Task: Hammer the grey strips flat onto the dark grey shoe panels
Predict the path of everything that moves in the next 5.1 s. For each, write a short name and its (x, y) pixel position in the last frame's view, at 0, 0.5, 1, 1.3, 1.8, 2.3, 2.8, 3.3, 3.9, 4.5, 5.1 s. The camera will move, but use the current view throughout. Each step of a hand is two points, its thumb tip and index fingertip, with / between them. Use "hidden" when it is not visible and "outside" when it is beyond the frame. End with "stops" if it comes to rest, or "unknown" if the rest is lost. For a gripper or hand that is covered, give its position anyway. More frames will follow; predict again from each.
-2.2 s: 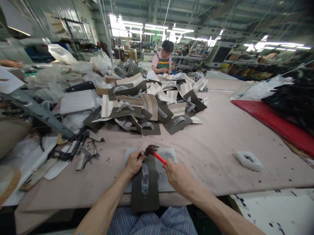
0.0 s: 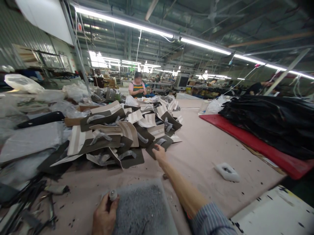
red and black claw hammer: (181, 206) (181, 206) (181, 206) (181, 206) (179, 196) (156, 183) (155, 180) (173, 194) (178, 203) stops
small metal punch: (113, 195) (110, 194) (111, 195) (117, 194) (120, 191) (126, 197) (126, 195) (125, 194) (110, 190) (117, 198) (122, 196)
dark grey panel with strip: (160, 144) (154, 159) outside outside outside outside outside outside outside outside outside
left hand: (118, 198)/(116, 195) (115, 197)/(114, 197) (117, 196)/(115, 194) (123, 194)/(121, 192) (125, 193)/(124, 191) (127, 199)/(129, 192) (126, 199)/(128, 192) (127, 200)/(128, 187) (116, 188)/(112, 187) (123, 198)/(120, 195) (126, 199)/(126, 196)
right hand: (152, 149)/(152, 146) (153, 150)/(155, 144) (128, 226)/(128, 214) (132, 226)/(132, 214) (184, 210)/(185, 205) (167, 193)/(167, 204) (157, 192)/(159, 201) (176, 203)/(177, 209) (134, 227)/(129, 223) (123, 228)/(127, 208) (126, 232)/(127, 217)

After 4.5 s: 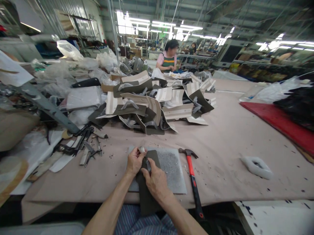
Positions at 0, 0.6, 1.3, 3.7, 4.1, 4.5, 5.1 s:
red and black claw hammer: (191, 172) (191, 172) (196, 167) (198, 173) stops
small metal punch: (141, 150) (145, 150) (148, 154) hidden (138, 149) (122, 151) (146, 149)
dark grey panel with strip: (132, 123) (132, 123) (132, 123) (132, 123) (134, 124) (150, 172) (150, 180)
left hand: (146, 151)/(144, 150) (149, 153)/(148, 152) (149, 157)/(151, 154) unknown
right hand: (145, 169)/(149, 159) (147, 171)/(148, 164) (192, 167)/(193, 171) (127, 141)/(127, 133) (139, 128)/(140, 127) (153, 163)/(151, 171) (154, 172)/(145, 186)

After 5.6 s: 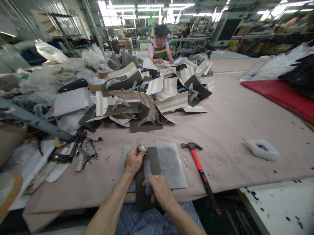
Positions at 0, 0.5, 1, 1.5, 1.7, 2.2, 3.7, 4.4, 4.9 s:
red and black claw hammer: (198, 164) (197, 161) (182, 145) (168, 142) (167, 151) (198, 167) (194, 159) (158, 152) (157, 157)
small metal punch: (141, 148) (144, 150) (146, 151) (146, 151) (147, 150) (145, 151) (137, 149) (140, 151) (142, 156)
dark grey panel with strip: (148, 178) (149, 180) (148, 181) (148, 181) (148, 180) (148, 182) (144, 179) (147, 183) (147, 187)
left hand: (146, 150)/(144, 148) (147, 153)/(147, 151) (147, 155)/(149, 152) (147, 155)/(149, 152) (147, 155)/(149, 151) (148, 154)/(147, 150) (141, 152)/(141, 150) (142, 155)/(143, 152) (142, 156)/(144, 152)
right hand: (147, 174)/(144, 187) (190, 163)/(194, 160) (180, 152)/(179, 159) (171, 148)/(171, 153) (170, 158)/(173, 162) (166, 172)/(157, 161) (188, 165)/(193, 161) (162, 156)/(166, 162) (161, 158)/(165, 163)

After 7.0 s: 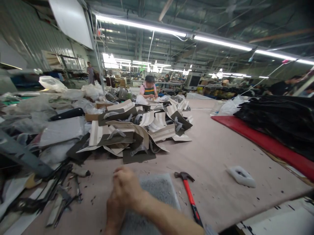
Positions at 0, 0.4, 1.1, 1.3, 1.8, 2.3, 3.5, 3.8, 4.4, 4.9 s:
red and black claw hammer: (190, 195) (190, 195) (190, 195) (190, 195) (190, 195) (189, 192) (159, 187) (182, 184) (191, 196) (191, 196)
small metal punch: hidden (124, 185) (113, 188) (128, 182) (133, 180) (136, 181) (139, 186) (139, 184) (124, 174) (126, 181)
dark grey panel with strip: (156, 146) (156, 147) (141, 222) (142, 222) (143, 218) (145, 218) (145, 226) (143, 223) (142, 225) (147, 231)

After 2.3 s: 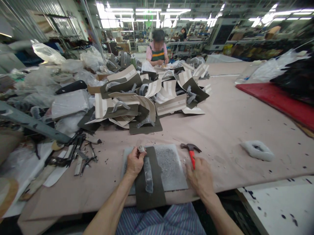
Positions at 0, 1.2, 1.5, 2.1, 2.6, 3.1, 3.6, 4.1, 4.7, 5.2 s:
red and black claw hammer: (193, 161) (163, 156) (187, 154) (195, 164) (195, 164) (195, 164) (195, 164) (195, 164) (183, 144) (189, 138)
small metal punch: (141, 149) (144, 153) (144, 152) (129, 144) (131, 149) (139, 150) (142, 152) (143, 153) (145, 154) (146, 154)
dark grey panel with strip: (149, 178) (150, 183) (148, 181) (146, 182) (151, 187) (148, 184) (150, 185) stops
left hand: (145, 152)/(144, 150) (145, 155)/(147, 151) (145, 156)/(146, 151) (135, 143)/(134, 144) (137, 151)/(135, 149) (144, 153)/(144, 152) (146, 154)/(146, 152) (147, 156)/(147, 154) (147, 158)/(148, 155) (147, 158)/(149, 156)
right hand: (187, 164)/(189, 159) (166, 159)/(170, 164) (189, 159)/(190, 165) (148, 177)/(145, 174) (146, 167)/(150, 162) (142, 172)/(146, 163) (144, 172)/(146, 164) (170, 163)/(170, 158) (183, 154)/(182, 161) (175, 151)/(174, 156)

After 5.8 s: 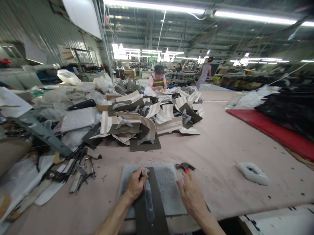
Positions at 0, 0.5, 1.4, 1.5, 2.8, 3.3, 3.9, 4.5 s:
red and black claw hammer: (187, 172) (196, 190) (196, 190) (196, 190) (196, 190) (192, 182) (158, 168) (177, 165)
small metal punch: (145, 172) (129, 171) (133, 169) (133, 169) (141, 164) (145, 168) stops
dark grey panel with strip: (150, 204) (156, 185) hidden hidden hidden hidden hidden hidden
dark grey panel with strip: (145, 143) (145, 143) (141, 143) (143, 143) (145, 199) (147, 199) stops
left hand: (146, 177)/(148, 169) (136, 171)/(134, 170) (137, 170)/(137, 171) (137, 170)/(136, 171) (146, 166)/(144, 163) (147, 170)/(148, 167) stops
right hand: (179, 183)/(179, 178) (161, 169)/(157, 172) (148, 143)/(147, 137) (147, 142)/(148, 141) (143, 193)/(143, 190) (193, 187)/(194, 189) (164, 170)/(168, 175) (181, 173)/(183, 179)

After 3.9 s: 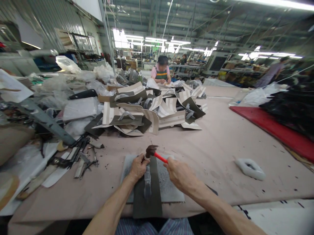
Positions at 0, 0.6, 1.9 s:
red and black claw hammer: (161, 158) (178, 157) (193, 174)
small metal punch: (147, 157) (147, 157) (138, 155)
left hand: (148, 160)/(150, 158) (148, 161)/(150, 158) (143, 157)/(141, 155)
right hand: (167, 160)/(169, 166) (182, 164)/(183, 170) (145, 175)/(146, 169)

